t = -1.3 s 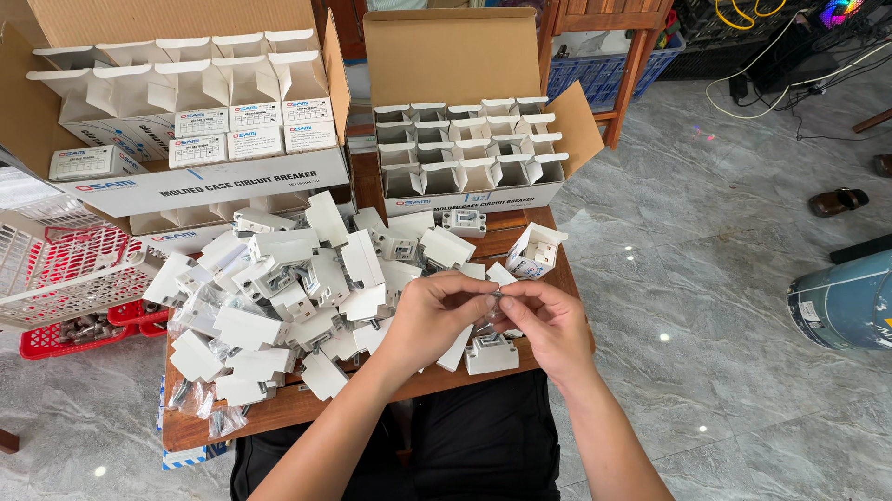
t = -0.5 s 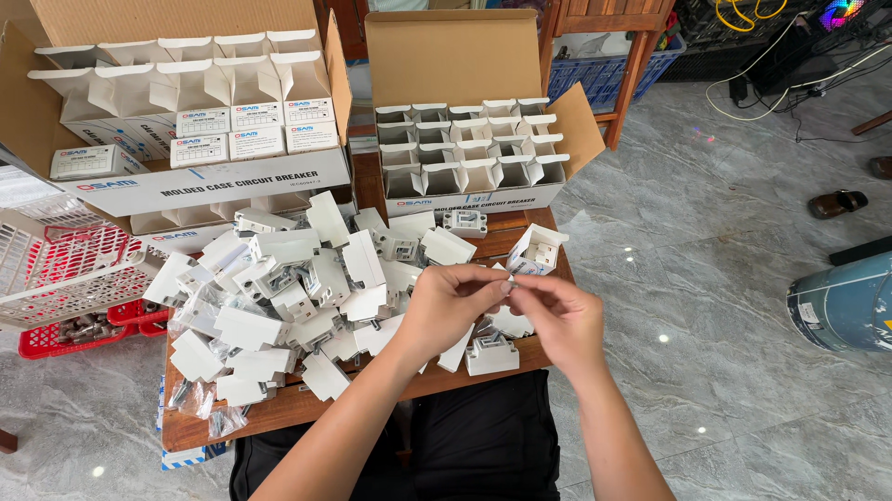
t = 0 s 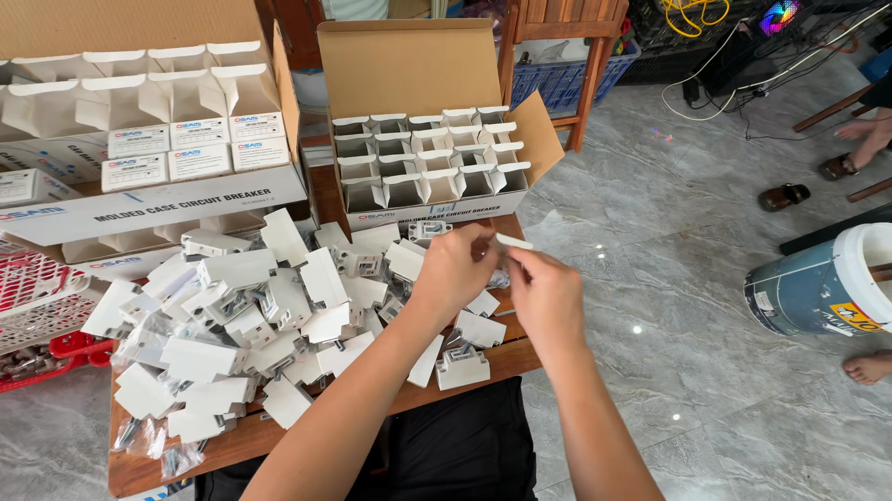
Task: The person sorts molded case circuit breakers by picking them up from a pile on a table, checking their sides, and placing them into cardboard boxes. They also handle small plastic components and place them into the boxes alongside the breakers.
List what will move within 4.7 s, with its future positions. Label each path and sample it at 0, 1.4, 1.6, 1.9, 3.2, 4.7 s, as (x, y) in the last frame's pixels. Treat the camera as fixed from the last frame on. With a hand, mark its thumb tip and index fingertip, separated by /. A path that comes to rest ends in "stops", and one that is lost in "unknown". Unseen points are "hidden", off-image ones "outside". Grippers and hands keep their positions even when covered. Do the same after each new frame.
small white breaker box: (507, 256) (504, 265) (503, 264) (502, 265) (98, 155) outside
left hand: (494, 252)/(495, 236) (491, 265)/(499, 257) (493, 264)/(501, 259) (488, 269)/(497, 268) (34, 214)/(24, 178) (34, 232)/outside
right hand: (513, 258)/(504, 251) (517, 268)/(511, 263) (516, 268)/(512, 263) (515, 270)/(512, 267) (145, 173)/(112, 99) outside

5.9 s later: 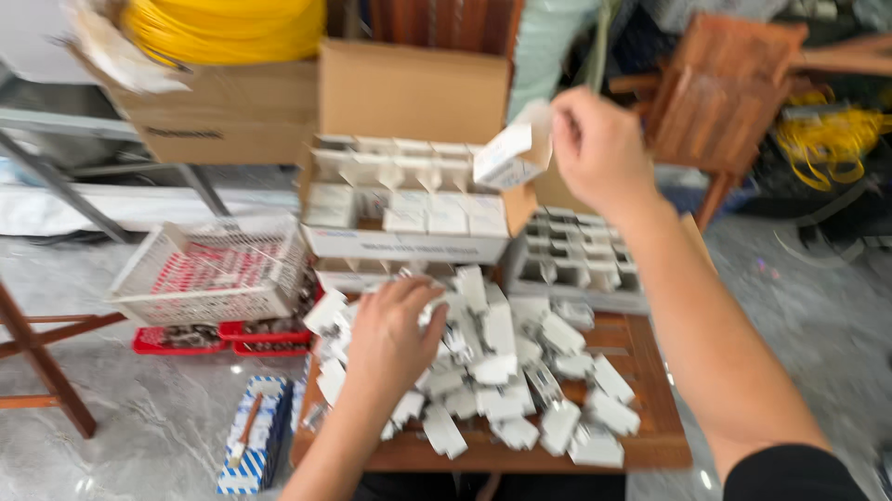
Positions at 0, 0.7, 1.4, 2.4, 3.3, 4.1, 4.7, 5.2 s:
small white breaker box: (511, 153) (634, 347) (641, 345) stops
white circuit breaker: (612, 380) (612, 380) (608, 380) (575, 366) (571, 369) (565, 373) (566, 377) (578, 363)
left hand: (440, 307)/(443, 293) (571, 388)/(589, 389) (595, 415)/(598, 405) (591, 385)/(581, 354) (591, 412)/(572, 333) (577, 375)/(563, 341) (587, 375)/(574, 353) (594, 385)/(566, 332)
right hand: (563, 118)/(555, 117) (665, 320)/(660, 309) (623, 385)/(629, 368) (612, 373)/(575, 371) (582, 403)/(582, 351) (574, 421)/(580, 341) (578, 401)/(582, 350) (589, 392)/(591, 338)

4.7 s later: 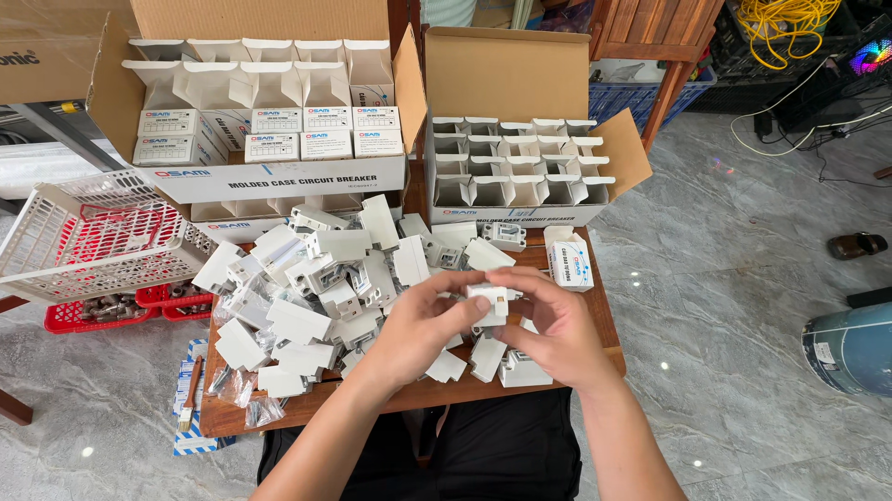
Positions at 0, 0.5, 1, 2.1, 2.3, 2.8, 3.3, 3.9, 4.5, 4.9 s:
white circuit breaker: (488, 305) (498, 289) (463, 290) (472, 309) (471, 308) (483, 323) (474, 307) (480, 320) (501, 306) (515, 302)
left hand: (488, 305)/(484, 280) (491, 316)/(468, 259) (444, 283)/(476, 254) (451, 265)/(497, 293) (450, 267)/(498, 288) (468, 284)/(505, 291) (454, 265)/(500, 288) (476, 292)/(515, 330) (500, 297)/(492, 275) (503, 314)/(498, 266)
right hand: (487, 331)/(488, 277) (496, 321)/(500, 261) (494, 320)/(499, 279) (465, 336)/(475, 296) (467, 332)/(471, 318) (486, 321)/(489, 302) (466, 332)/(476, 295) (492, 318)/(470, 292) (497, 321)/(507, 283) (556, 299)/(518, 271)

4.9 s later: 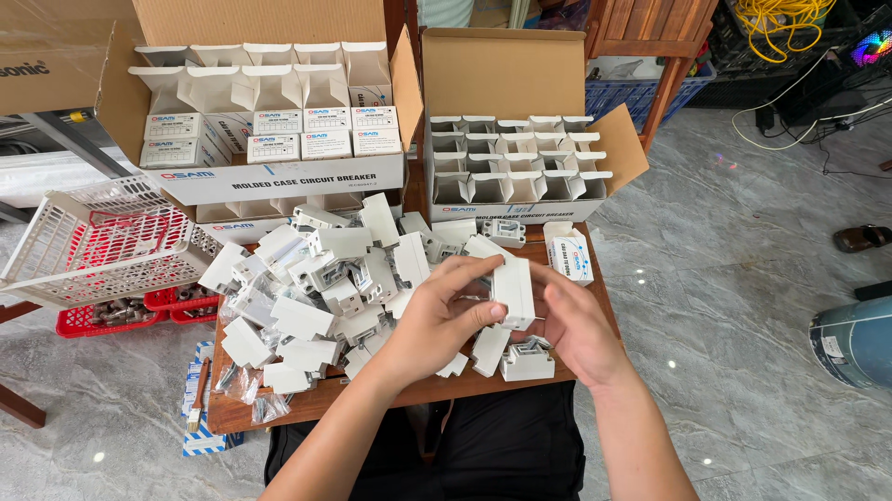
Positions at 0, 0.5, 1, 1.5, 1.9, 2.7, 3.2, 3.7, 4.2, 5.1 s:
white circuit breaker: (511, 292) (512, 285) (511, 290) (512, 287) (511, 289) (512, 281) (518, 285) (492, 287) (505, 281) (512, 277)
left hand: (501, 306)/(496, 259) (499, 301)/(496, 267) (500, 306)/(497, 258) (498, 303)/(498, 266) (498, 313)/(497, 252) (510, 309)/(504, 261) (490, 310)/(508, 252) (497, 309)/(489, 260) (498, 272)/(493, 256) (513, 294)/(502, 254)
right hand: (553, 290)/(516, 265) (505, 319)/(516, 265) (536, 291)/(512, 265) (531, 306)/(518, 258) (540, 304)/(511, 262) (507, 321)/(512, 258) (526, 316)/(520, 247) (496, 338)/(514, 253) (492, 311)/(518, 277) (535, 295)/(523, 252)

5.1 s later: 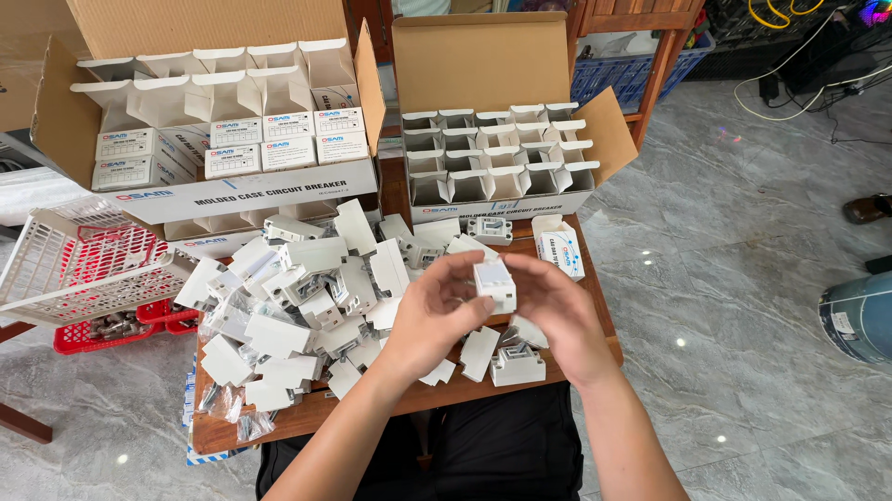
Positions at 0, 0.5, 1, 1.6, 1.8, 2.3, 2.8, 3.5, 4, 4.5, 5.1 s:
small white breaker box: (557, 248) (557, 248) (557, 241) (569, 242) (573, 246) (550, 268) (553, 266) (559, 268) (564, 273) stops
white circuit breaker: (493, 285) (553, 275) (601, 252) (631, 253) (626, 251) (597, 255) (583, 273) (564, 272) (565, 276) stops
left hand: (493, 306)/(484, 260) (526, 296)/(550, 233) (553, 256)/(547, 229) (571, 271)/(566, 232) (560, 279)/(564, 229) (544, 296)/(548, 247) (542, 299)/(542, 253) (542, 297)/(542, 273) (544, 295)/(545, 274) (430, 261)/(434, 260) (432, 262)/(449, 267)
right hand: (518, 304)/(505, 258) (549, 294)/(555, 253) (584, 271)/(603, 237) (643, 252)/(625, 230) (638, 260)/(623, 241) (592, 284)/(596, 244) (579, 285)/(593, 272) (578, 285)/(568, 272) (588, 287)/(572, 295) (593, 279)/(586, 273) (599, 297)/(590, 289)

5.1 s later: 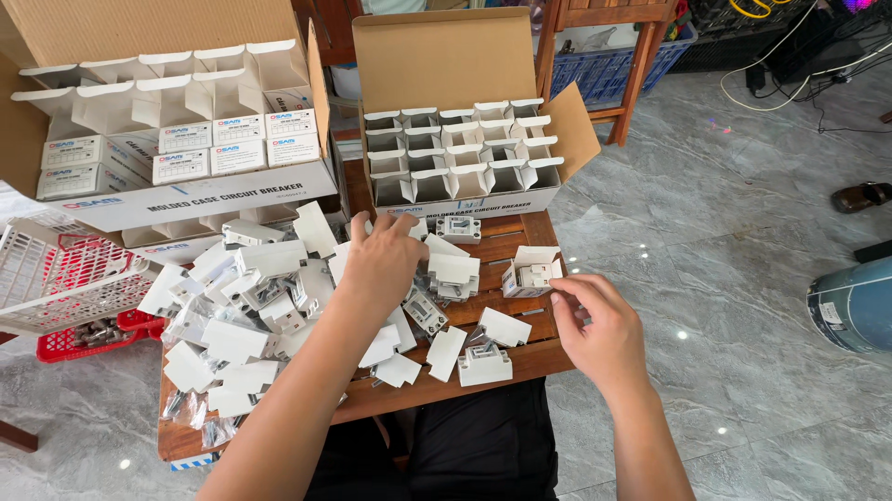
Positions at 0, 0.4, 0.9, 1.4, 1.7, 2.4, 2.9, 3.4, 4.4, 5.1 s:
small clear bag of screws: hidden (404, 253) (479, 308) (479, 322) (479, 317) (485, 323) (490, 324) (491, 319) (500, 307) (524, 309)
left hand: (399, 264)/(416, 268) (425, 255)/(428, 255) (478, 306)/(481, 294) (475, 323)/(482, 311) (478, 337)/(480, 311) (479, 335)/(485, 317) (486, 324)/(492, 318) (486, 324)/(484, 309) (501, 317)/(497, 299) (525, 313)/(524, 301)
right hand: (560, 296)/(550, 287) (556, 299)/(547, 292) (483, 321)/(479, 306) (485, 330)/(485, 301) (486, 317)/(488, 299) (491, 324)/(493, 304) (498, 323)/(498, 299) (496, 320)/(497, 309) (503, 320)/(508, 296) (528, 320)/(525, 303)

